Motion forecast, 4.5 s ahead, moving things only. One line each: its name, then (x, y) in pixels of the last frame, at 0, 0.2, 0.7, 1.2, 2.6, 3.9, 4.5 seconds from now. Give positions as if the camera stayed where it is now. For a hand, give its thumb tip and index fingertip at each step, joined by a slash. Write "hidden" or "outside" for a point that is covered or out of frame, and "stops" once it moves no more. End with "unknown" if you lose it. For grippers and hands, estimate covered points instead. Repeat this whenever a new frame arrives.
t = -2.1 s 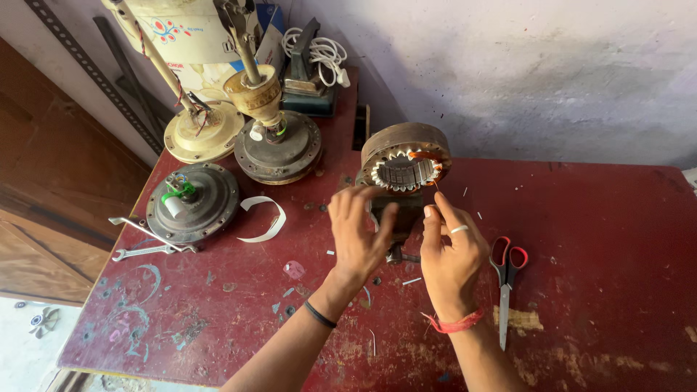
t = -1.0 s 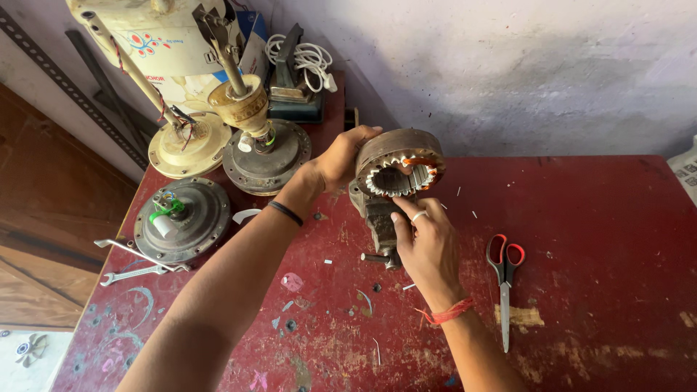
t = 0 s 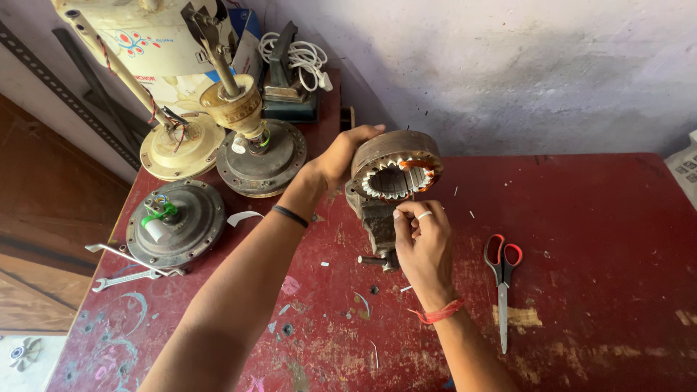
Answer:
round metal motor stator with copper coils: (396, 166) (396, 166) (397, 166) (395, 168) (392, 170) (406, 165) (413, 165)
thin copper wire: (413, 198) (411, 200) hidden hidden (414, 204) (415, 233) (415, 233)
left hand: (379, 129)/(394, 144) (364, 141)/(380, 151) (356, 200)/(378, 162) (390, 204)/(387, 175) (389, 207)/(384, 171) (395, 205)/(389, 176) (398, 206)/(386, 170)
right hand: (396, 213)/(400, 212) (396, 215)/(398, 211) (398, 213)/(399, 210) (393, 212)/(396, 207) (409, 215)/(413, 212) (409, 201)/(410, 169) (413, 200)/(415, 174)

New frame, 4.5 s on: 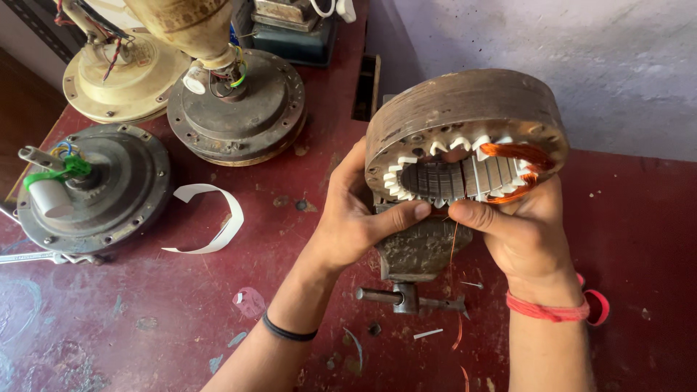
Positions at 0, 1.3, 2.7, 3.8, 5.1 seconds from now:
left hand: (425, 213)/(411, 144) (424, 216)/(421, 128) (418, 210)/(422, 147) (427, 212)/(425, 146) (430, 218)/(433, 154)
right hand: (455, 206)/(467, 159) (448, 212)/(471, 134) (451, 206)/(465, 123) (454, 214)/(459, 144) (454, 206)/(480, 125)

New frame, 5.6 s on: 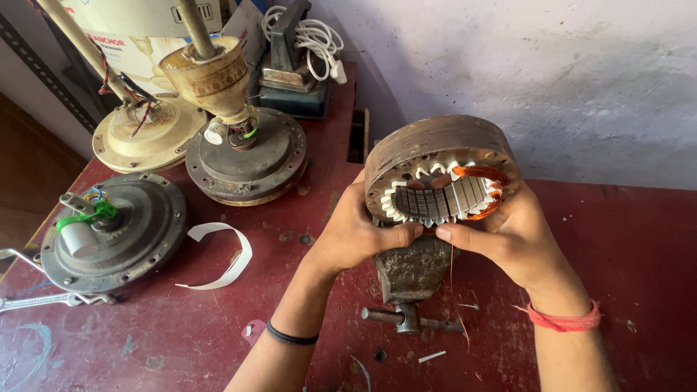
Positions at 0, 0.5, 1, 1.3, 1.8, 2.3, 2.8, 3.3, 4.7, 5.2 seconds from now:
round metal motor stator with copper coils: (441, 174) (441, 173) (439, 169) (437, 169) (444, 171) (448, 161) (448, 171) stops
red and black handled scissors: (571, 358) (571, 358) (571, 358) (571, 358) (571, 358) (571, 358) (571, 358) (571, 358) (571, 358) (673, 322)
thin copper wire: (452, 283) (452, 283) (459, 241) (456, 292) (446, 309) stops
left hand: (417, 233)/(414, 173) (420, 234)/(418, 186) (425, 236)/(421, 186) (424, 231)/(419, 179) (425, 233)/(415, 168) (424, 231)/(411, 157) (416, 232)/(410, 164) (416, 233)/(412, 184) (437, 240)/(421, 169) (436, 237)/(422, 180)
right hand: (445, 230)/(455, 158) (460, 260)/(461, 248) (454, 238)/(459, 236) (466, 357)/(467, 351) outside/(553, 376) (442, 219)/(446, 162) (447, 233)/(451, 171) (449, 233)/(452, 174) outside/(611, 388) (597, 329)/(590, 318)

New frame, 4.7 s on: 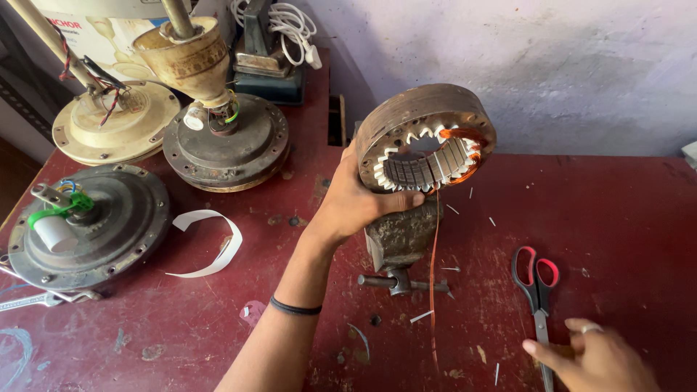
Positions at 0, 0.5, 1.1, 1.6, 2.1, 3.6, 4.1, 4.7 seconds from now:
red and black handled scissors: (540, 315) (621, 253) (496, 276) (489, 277) (483, 278) (505, 105) (462, 89) (421, 85)
left hand: (422, 203)/(404, 141) (421, 201)/(405, 150) (423, 201)/(408, 145) (421, 200)/(406, 154) (422, 204)/(411, 162) (422, 201)/(406, 139) (427, 201)/(412, 137) (428, 202)/(418, 148)
right hand: (534, 345)/(574, 333) (562, 270)/(556, 261) (454, 231)/(464, 230) (452, 225)/(462, 232) (450, 223)/(459, 243) (486, 116)/(471, 110) (464, 119)/(443, 117) (436, 141)/(425, 137)

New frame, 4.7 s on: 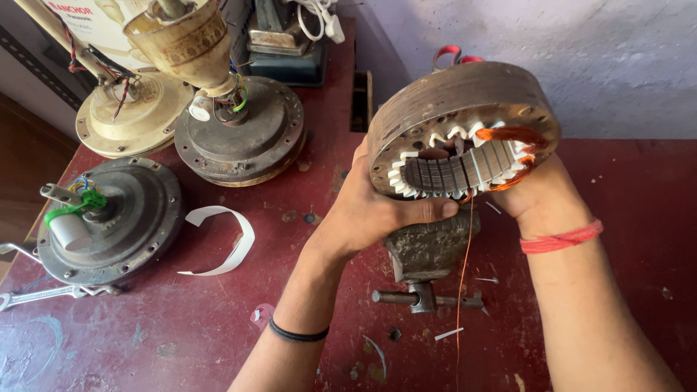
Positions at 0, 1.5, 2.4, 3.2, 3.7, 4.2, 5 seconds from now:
red and black handled scissors: (453, 61) (426, 56) (437, 48) (445, 48) (541, 54) (519, 137) (468, 322)
left hand: (456, 213)/(445, 143) (451, 212)/(443, 154) (453, 210)/(438, 143) (452, 212)/(435, 146) (452, 214)/(439, 150) (441, 218)/(441, 158) (429, 217)/(433, 157)
right hand: (471, 129)/(458, 124) (469, 118)/(461, 115) (480, 109)/(466, 105) (483, 115)/(473, 111) (513, 95)/(494, 94) (674, 214)/(693, 216) (427, 246)/(444, 263)

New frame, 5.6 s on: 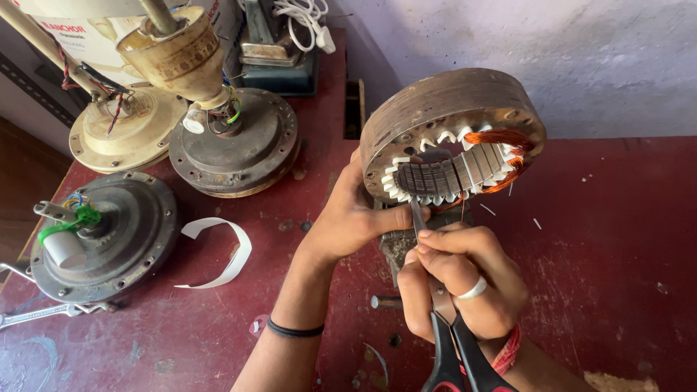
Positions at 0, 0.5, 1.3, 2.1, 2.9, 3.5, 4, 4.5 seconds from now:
red and black handled scissors: (445, 311) (469, 196) (500, 43) (512, 47) (503, 45) (487, 38) (495, 47) (512, 61)
left hand: (421, 218)/(416, 158) (423, 216)/(397, 126) (423, 214)/(397, 135) (423, 216)/(396, 137) (424, 211)/(394, 127) (424, 209)/(394, 123) (424, 212)/(403, 132) (422, 213)/(405, 138)
right hand: (413, 248)/(424, 256) (651, 149)/(652, 141) (453, 92)/(454, 94) (473, 107)/(481, 118) (484, 103)/(465, 105) (500, 102)/(458, 85) (510, 123)/(478, 87) (506, 114)/(475, 87)

